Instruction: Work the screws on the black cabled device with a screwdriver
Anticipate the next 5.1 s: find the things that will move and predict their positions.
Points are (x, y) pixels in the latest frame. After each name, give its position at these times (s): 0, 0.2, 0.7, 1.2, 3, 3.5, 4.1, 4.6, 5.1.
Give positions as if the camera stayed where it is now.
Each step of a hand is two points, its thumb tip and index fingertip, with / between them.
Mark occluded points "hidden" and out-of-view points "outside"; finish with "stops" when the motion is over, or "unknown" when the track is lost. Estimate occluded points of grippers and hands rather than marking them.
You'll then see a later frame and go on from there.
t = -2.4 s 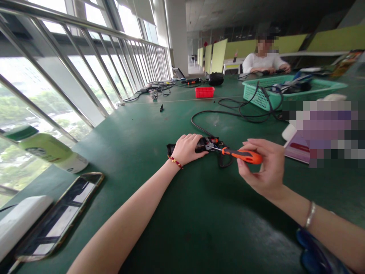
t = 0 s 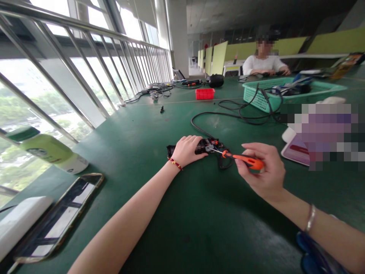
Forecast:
orange and black screwdriver: (241, 158) (240, 158) (240, 157) (242, 146) (231, 128) (231, 130) (233, 134) (231, 131) (229, 129)
right hand: (236, 161)/(242, 149) (237, 162)/(242, 149) (237, 162)/(242, 148) (241, 150)/(248, 135) (231, 130)/(230, 120) (230, 132)/(229, 123) (233, 129)/(233, 130) (231, 132)/(230, 126) (232, 133)/(230, 125)

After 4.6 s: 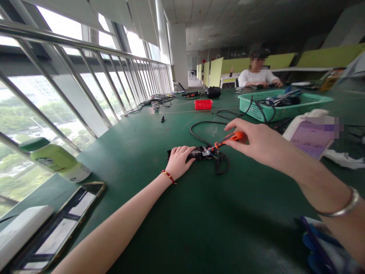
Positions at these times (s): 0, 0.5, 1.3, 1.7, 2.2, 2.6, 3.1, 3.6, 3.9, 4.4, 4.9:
orange and black screwdriver: (227, 140) (226, 139) (227, 141) (228, 143) (228, 142) (231, 145) (235, 142) (234, 140) (234, 142) (234, 145) (226, 138)
right hand: (227, 142)/(226, 135) (228, 142)/(226, 135) (227, 142)/(226, 136) (226, 142)/(226, 137) (225, 142)/(225, 138) (229, 142)/(229, 148) (235, 137)/(234, 143) (235, 141)/(230, 136) (235, 135)/(231, 135) (231, 141)/(230, 141) (223, 131)/(227, 136)

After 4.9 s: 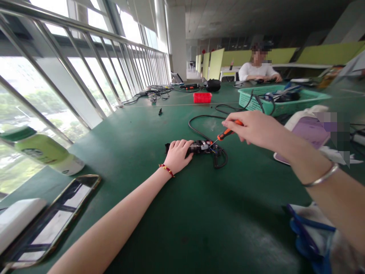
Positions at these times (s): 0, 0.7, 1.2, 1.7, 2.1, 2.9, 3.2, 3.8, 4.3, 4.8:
orange and black screwdriver: (226, 132) (238, 155) (239, 158) (239, 153) (241, 152) (241, 158) (243, 152) (243, 151) (244, 157) (242, 154)
right hand: (224, 124)/(227, 130) (237, 152)/(237, 149) (238, 160)/(240, 149) (242, 160)/(245, 145) (243, 157)/(245, 145) (242, 155)/(243, 147) (244, 155)/(247, 144) (244, 155)/(249, 142) (243, 155)/(245, 148) (242, 157)/(246, 148)

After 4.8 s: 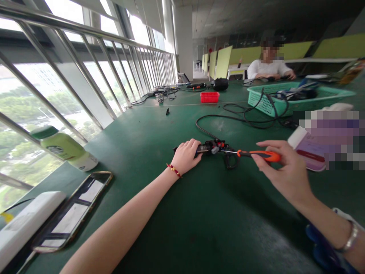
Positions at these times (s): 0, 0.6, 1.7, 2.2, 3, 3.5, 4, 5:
orange and black screwdriver: (254, 155) (254, 154) (243, 152) (243, 151) (243, 155) (241, 152) (240, 154) (240, 159)
left hand: (201, 154)/(200, 147) (202, 153)/(200, 146) (194, 149)/(195, 142) stops
right hand: (254, 157)/(257, 148) (254, 157)/(257, 146) (247, 157)/(248, 146) (247, 157)/(245, 146) (250, 156)/(243, 150) (247, 159)/(246, 146) (247, 158)/(246, 149) (245, 160)/(241, 153)

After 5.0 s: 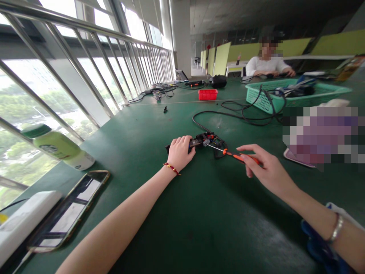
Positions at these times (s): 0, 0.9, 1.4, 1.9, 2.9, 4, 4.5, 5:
orange and black screwdriver: (237, 156) (238, 154) (239, 154) (237, 152) (237, 157) (230, 176) stops
black cabled device: (192, 142) (192, 142) (193, 142) (193, 143) (194, 145) (179, 145) (127, 142) (133, 141)
left hand: (193, 147)/(193, 141) (193, 147)/(193, 141) (193, 147)/(193, 141) (194, 147)/(194, 139) (196, 149)/(195, 140) (182, 147)/(179, 140) (134, 143)/(129, 138) (139, 142)/(136, 135)
right hand: (241, 157)/(238, 150) (245, 153)/(237, 150) (244, 154)/(240, 147) (241, 157)/(242, 144) (239, 158)/(234, 151) (230, 188)/(221, 179) (230, 188)/(221, 178) (230, 185)/(220, 176)

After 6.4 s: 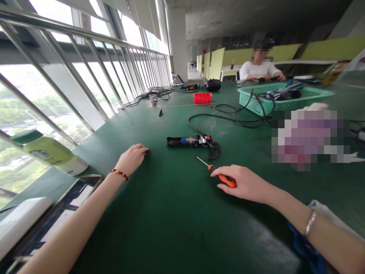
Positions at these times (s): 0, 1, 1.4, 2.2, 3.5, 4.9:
orange and black screwdriver: (219, 174) (223, 173) (235, 158) (227, 168) stops
left hand: (144, 153)/(150, 151) (192, 164)/(194, 165) (192, 164)/(193, 165) (189, 145)/(191, 146) (194, 176)/(201, 176) (199, 146)/(200, 145)
right hand: (220, 187)/(211, 178) (222, 180)/(214, 175) (231, 159)/(227, 161) (225, 172)/(218, 172) (223, 176)/(216, 172) (222, 177)/(216, 172)

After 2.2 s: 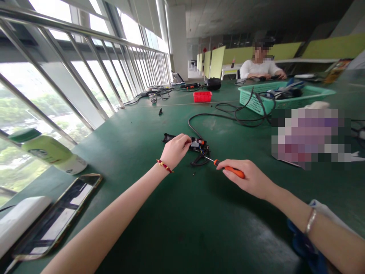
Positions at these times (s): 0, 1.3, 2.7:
left hand: (189, 144)/(191, 145) (193, 176)/(200, 176) (198, 146)/(200, 144)

